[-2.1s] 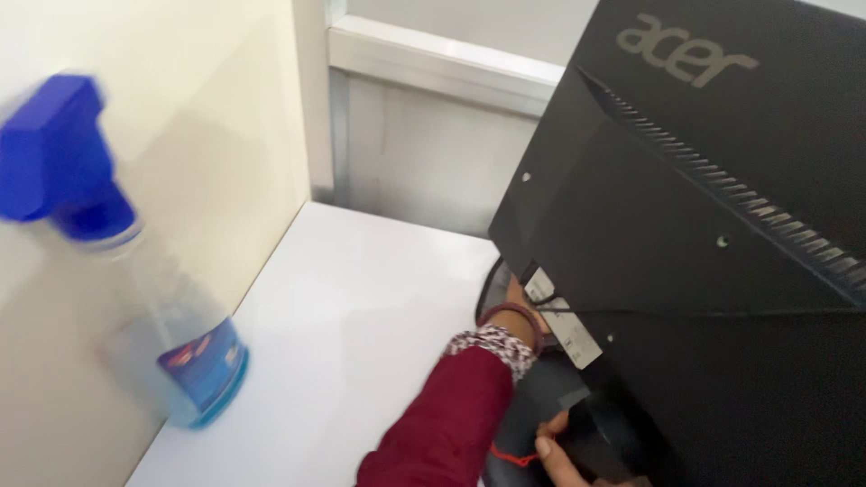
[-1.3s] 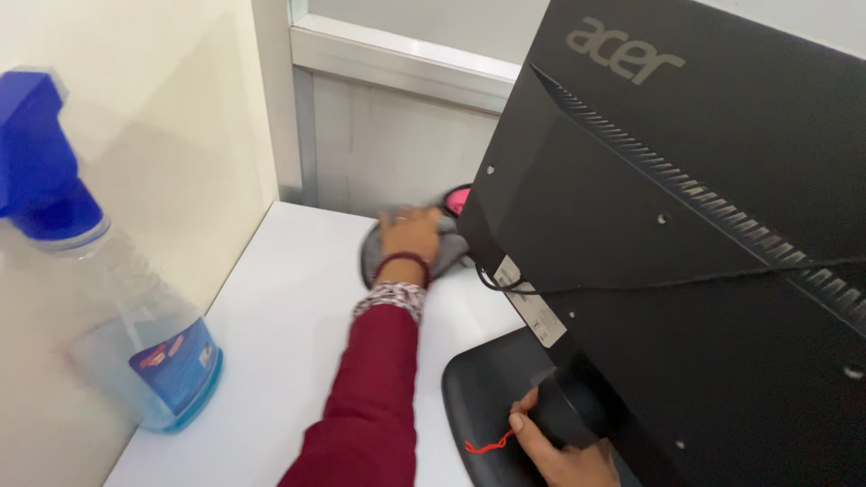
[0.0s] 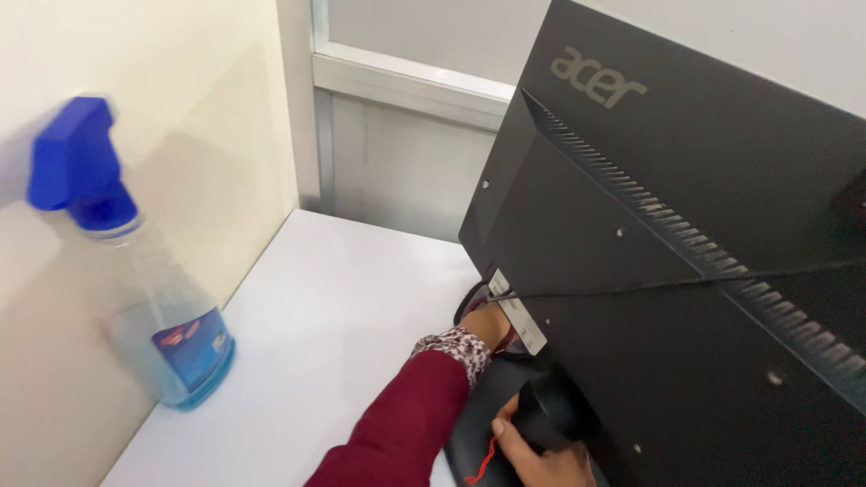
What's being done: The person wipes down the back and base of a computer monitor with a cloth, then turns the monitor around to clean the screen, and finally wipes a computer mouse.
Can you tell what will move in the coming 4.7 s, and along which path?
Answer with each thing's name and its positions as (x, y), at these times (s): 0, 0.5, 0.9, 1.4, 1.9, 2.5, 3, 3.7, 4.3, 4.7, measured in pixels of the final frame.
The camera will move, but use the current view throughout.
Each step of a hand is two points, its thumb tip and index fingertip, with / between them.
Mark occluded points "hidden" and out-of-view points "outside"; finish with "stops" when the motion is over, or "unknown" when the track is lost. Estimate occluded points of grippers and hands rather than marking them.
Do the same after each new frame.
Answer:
black Acer monitor: (677, 264) (729, 306) (769, 334) (732, 317) (767, 353) (759, 354) outside stops
gray and pink cloth: (472, 303) (448, 360) (424, 416) (451, 468) outside outside outside outside outside outside
spray bottle with blue nozzle: (142, 277) (142, 277) (142, 277) (142, 277) (142, 277) (142, 277) (427, 392) outside outside outside
left hand: (522, 329)/(509, 314) (484, 363)/(485, 329) (456, 408)/(455, 371) (502, 460)/(493, 418) outside (254, 341)/(137, 291) (372, 466)/(365, 400) outside outside outside
right hand: (500, 425)/(505, 423) (514, 419)/(519, 410) (526, 409)/(525, 387) (529, 406)/(533, 388) (543, 431)/(525, 390) (524, 480)/(549, 426) outside/(603, 442) outside outside outside

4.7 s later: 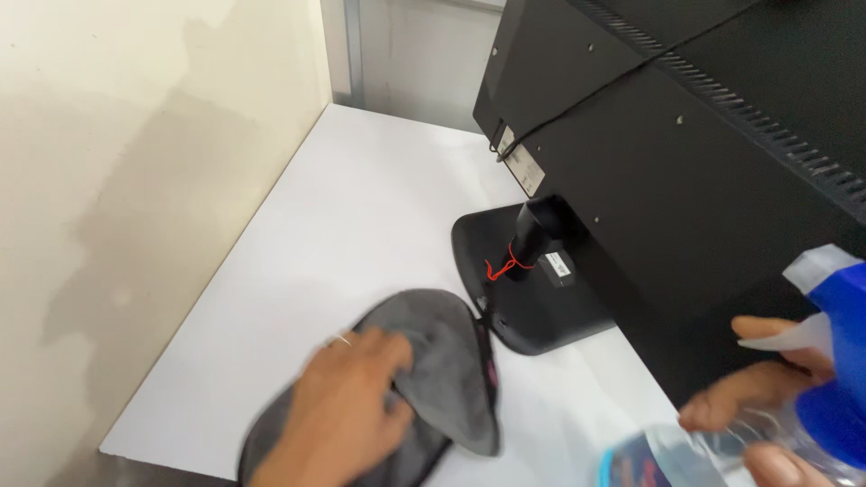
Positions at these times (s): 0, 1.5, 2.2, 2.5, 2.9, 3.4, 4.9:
gray and pink cloth: (399, 392) (424, 308) (461, 351) (433, 281) (455, 221) (417, 258) (467, 395)
spray bottle with blue nozzle: (751, 440) (708, 396) (719, 403) (716, 400) (792, 396) (738, 405) (664, 433)
left hand: (402, 399)/(404, 359) (491, 298)/(483, 289) (508, 369)/(508, 316) (479, 271)/(485, 245) (510, 243)/(513, 235) (488, 273)/(491, 252) (526, 441)/(544, 387)
right hand: (725, 426)/(717, 337) (671, 377)/(716, 295) (748, 394)/(739, 288) (758, 389)/(722, 296) (752, 370)/(694, 439) (702, 413)/(750, 313) (645, 424)/(639, 400)

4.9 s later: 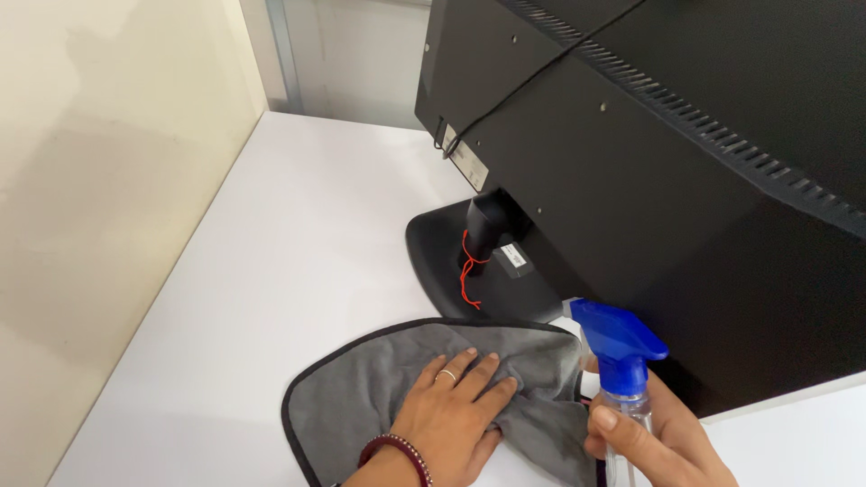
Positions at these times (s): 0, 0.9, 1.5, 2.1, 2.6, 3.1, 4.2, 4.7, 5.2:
gray and pink cloth: (433, 399) (469, 379) (433, 393) (441, 391) (448, 363) (443, 377) (375, 342) (452, 371) (418, 376)
spray bottle with blue nozzle: (625, 413) (670, 414) (577, 366) (607, 367) (709, 418) (752, 409) (672, 380) (708, 407) (802, 428)
left hand: (495, 438)/(509, 381) (546, 360)/(556, 338) (517, 388)/(530, 344) (505, 384)/(514, 349) (499, 337)/(503, 288) (513, 362)/(513, 314) (439, 286)/(437, 247) (553, 340)/(549, 287) (515, 334)/(510, 289)
right hand: (607, 406)/(602, 382) (641, 412)/(642, 358) (558, 348)/(552, 348) (575, 350)/(577, 337) (737, 396)/(697, 332) (795, 402)/(745, 325) (648, 378)/(691, 282) (682, 398)/(714, 309) (800, 351)/(836, 327)

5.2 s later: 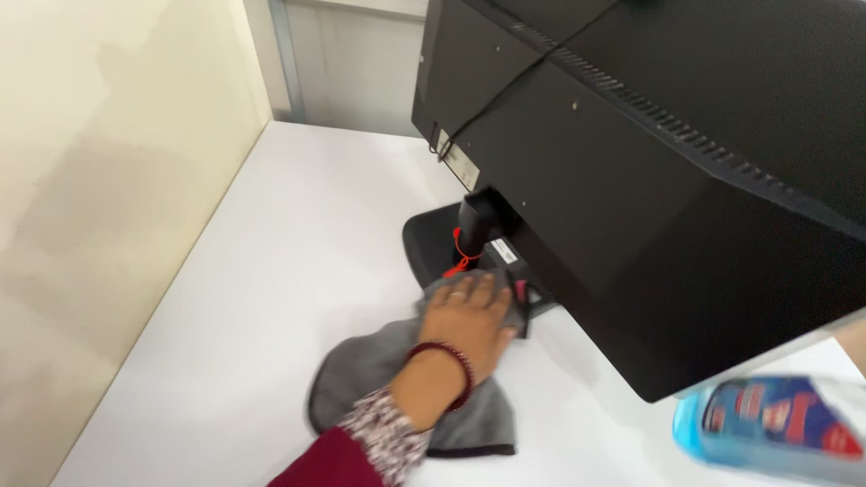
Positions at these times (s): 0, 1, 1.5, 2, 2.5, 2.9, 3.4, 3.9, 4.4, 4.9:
black Acer monitor: (622, 135) (622, 135) (622, 135) (622, 135) (622, 135) (616, 144) (556, 147) (457, 142) (436, 142) (322, 75)
gray and pink cloth: (413, 372) (384, 375) (379, 381) (382, 380) (381, 378) (383, 378) (354, 382) outside (520, 440) (470, 357)
spray bottle with blue nozzle: (792, 422) (791, 381) (815, 396) (817, 393) (837, 414) (837, 414) (837, 414) (837, 414) (837, 414) hidden
left hand: (508, 331)/(503, 288) (470, 324)/(463, 281) (467, 328)/(462, 282) (468, 327)/(462, 282) (477, 342)/(464, 277) (483, 342)/(464, 278) (418, 312)/(414, 268) (453, 356)/(439, 300) (410, 339)/(421, 315) (192, 267)/(267, 259)
right hand: (780, 343)/(815, 320) (815, 343)/outside (776, 370)/(858, 366) (747, 366)/outside (666, 355)/(725, 303) (692, 360)/(625, 323) (505, 372)/(503, 335) (396, 426)/(479, 297) (514, 349)/(558, 259) (444, 330)/(463, 245)

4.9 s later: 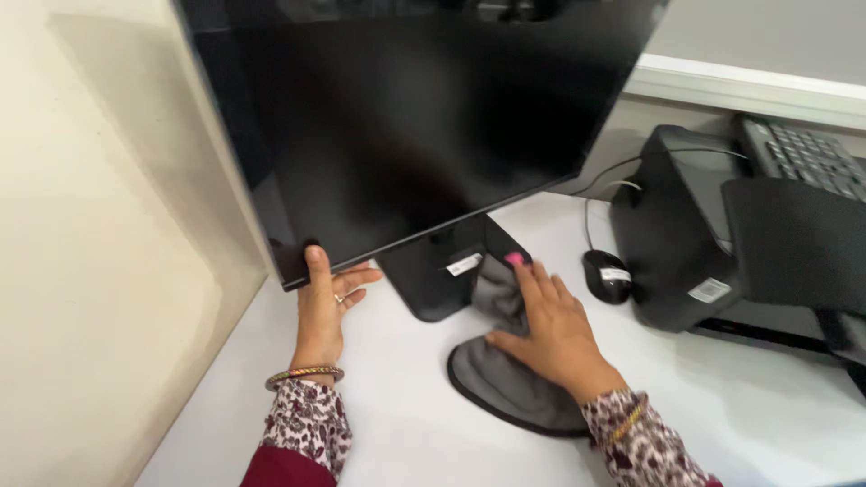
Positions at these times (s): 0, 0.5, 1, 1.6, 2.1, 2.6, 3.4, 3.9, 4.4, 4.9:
black Acer monitor: (419, 115) (437, 118) (423, 121) (443, 124) (439, 119) (431, 128) (467, 120) (486, 88) (484, 90) (482, 98)
gray and pink cloth: (517, 354) (463, 320) (488, 298) (563, 234) (568, 264) (590, 304) (586, 304) (595, 305) (581, 308) (528, 282)
left hand: (311, 247)/(360, 254) (309, 243)/(358, 256) (413, 271)/(392, 236) (456, 302)/(417, 235) (452, 312)/(407, 232) (439, 233)/(421, 227) (441, 205)/(451, 205) (433, 164)/(452, 166) (440, 163)/(456, 170) (446, 170)/(466, 180)
right hand: (497, 333)/(521, 259) (411, 295)/(418, 268) (424, 274)/(423, 242) (475, 222)/(477, 196) (486, 258)/(481, 235) (496, 284)/(503, 255) (495, 298)/(499, 252) (523, 289)/(515, 260) (488, 306)/(498, 267) (438, 294)/(435, 262)

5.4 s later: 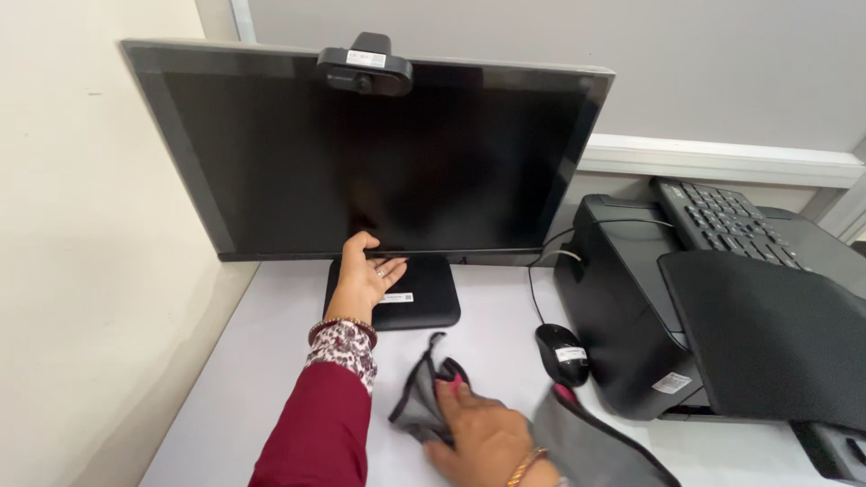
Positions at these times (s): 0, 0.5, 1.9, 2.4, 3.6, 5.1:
black Acer monitor: (379, 162) (412, 179) (408, 175) (408, 175) (414, 162) (406, 159)
gray and pink cloth: (521, 433) (500, 425) (411, 361) (417, 378) (441, 397) (418, 342)
left hand: (374, 239)/(388, 244) (377, 244)/(382, 248) (333, 284)/(278, 253) (487, 232)/(442, 140) (477, 161)/(464, 92) (374, 299)/(388, 280)
right hand: (434, 449)/(449, 381) (477, 446)/(485, 372) (428, 350)/(450, 279) (387, 375)/(399, 325) (382, 381)/(403, 325) (434, 354)/(420, 292)

